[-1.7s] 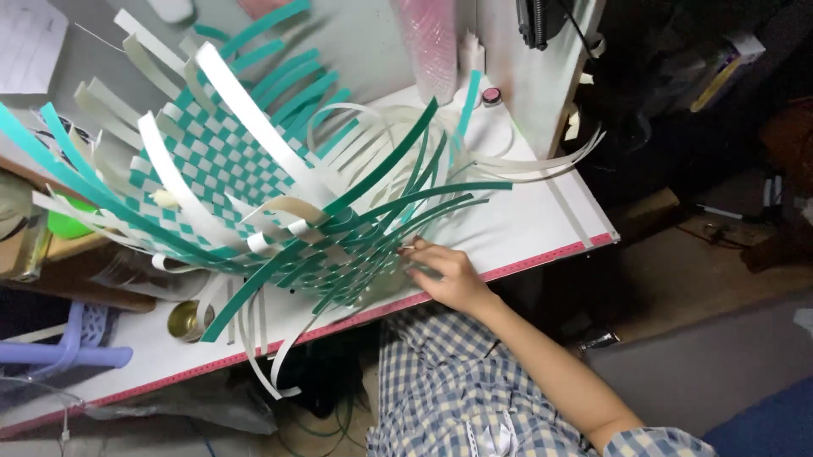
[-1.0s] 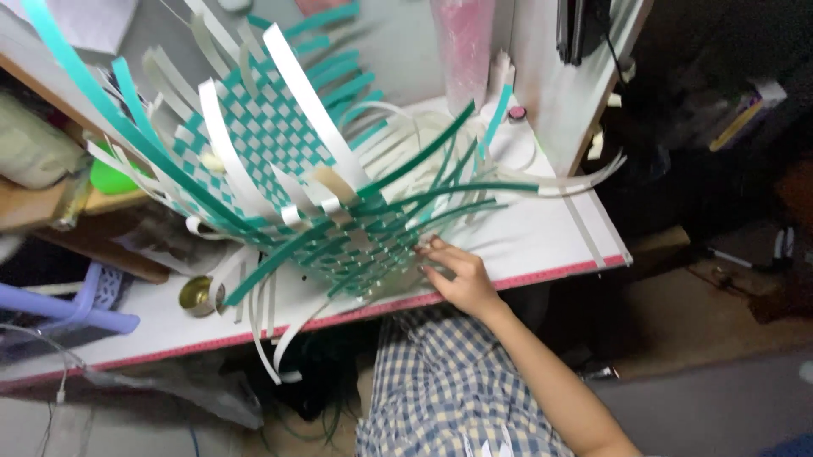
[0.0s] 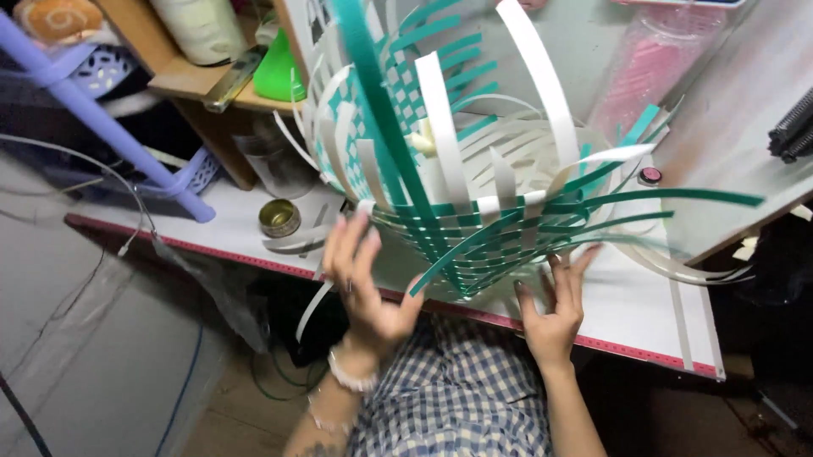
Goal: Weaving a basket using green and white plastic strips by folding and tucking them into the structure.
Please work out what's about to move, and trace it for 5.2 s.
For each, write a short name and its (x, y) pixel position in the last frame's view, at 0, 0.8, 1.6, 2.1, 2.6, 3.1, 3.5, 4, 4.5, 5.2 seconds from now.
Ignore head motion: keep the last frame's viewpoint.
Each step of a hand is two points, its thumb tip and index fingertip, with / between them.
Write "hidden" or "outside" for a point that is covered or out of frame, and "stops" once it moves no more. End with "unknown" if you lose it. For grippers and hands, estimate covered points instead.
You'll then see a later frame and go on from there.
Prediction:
green and white woven basket: (451, 203) (491, 199) (487, 206) (494, 209) (501, 199) (505, 191) (511, 181) (507, 175) (500, 173) (497, 171)
small piece of cream masking tape: (424, 140) (424, 140) (521, 221) (565, 111) (563, 98) (562, 84) (575, 34) hidden hidden hidden
left hand: (425, 279)/(387, 239) (503, 215)/(497, 178) (504, 210)/(501, 166) (510, 217)/(508, 178) (512, 220)/(510, 187) (506, 216)/(502, 181) (495, 211)/(501, 172) (500, 210)/(510, 169) (499, 206)/(505, 164) (496, 206)/(502, 170)
right hand: (521, 285)/(552, 257) (559, 168)/(599, 107) (558, 240)/(535, 223) (602, 280)/(577, 274) (557, 159)/(549, 99) (562, 86)/(569, 96) (579, 37)/(579, 49) unknown

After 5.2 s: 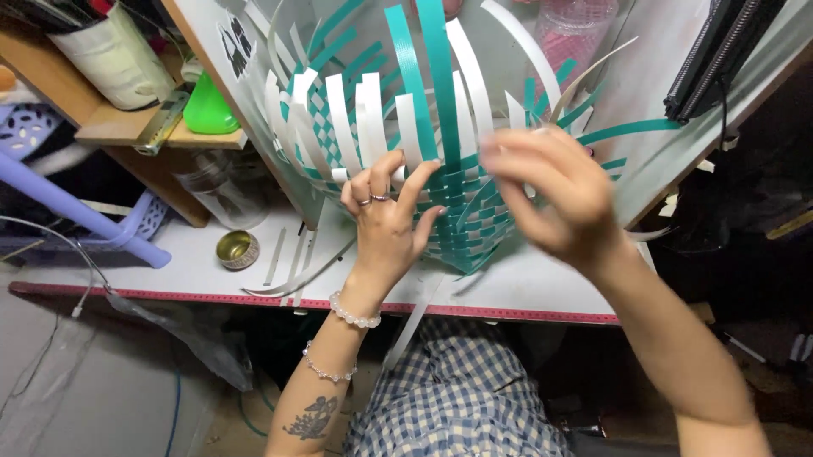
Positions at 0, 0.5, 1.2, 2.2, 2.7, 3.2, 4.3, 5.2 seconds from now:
left hand: (438, 203)/(435, 170) (440, 202)/(436, 159) (425, 199)/(473, 164) (448, 221)/(472, 227) (452, 183)/(438, 148) (466, 202)/(470, 212) (470, 180)/(464, 177) (447, 179)/(469, 187)
right hand: (509, 165)/(499, 164) (468, 116)/(471, 81) (502, 144)/(494, 137) (486, 124)/(460, 60) (477, 175)/(482, 170) (472, 178)/(455, 148) (487, 188)/(510, 183) (499, 174)/(514, 193)

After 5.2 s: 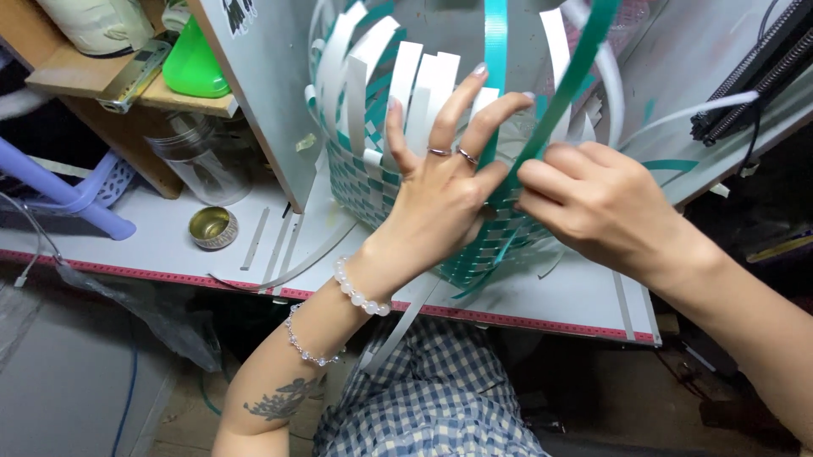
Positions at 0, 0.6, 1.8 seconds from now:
green and white woven basket: (457, 175) (459, 171) (474, 176)
left hand: (470, 175)/(495, 186) (465, 200)/(484, 195) (480, 211)/(486, 195)
right hand: (531, 176)/(543, 198) (544, 197)/(539, 179) (517, 197)/(502, 188)

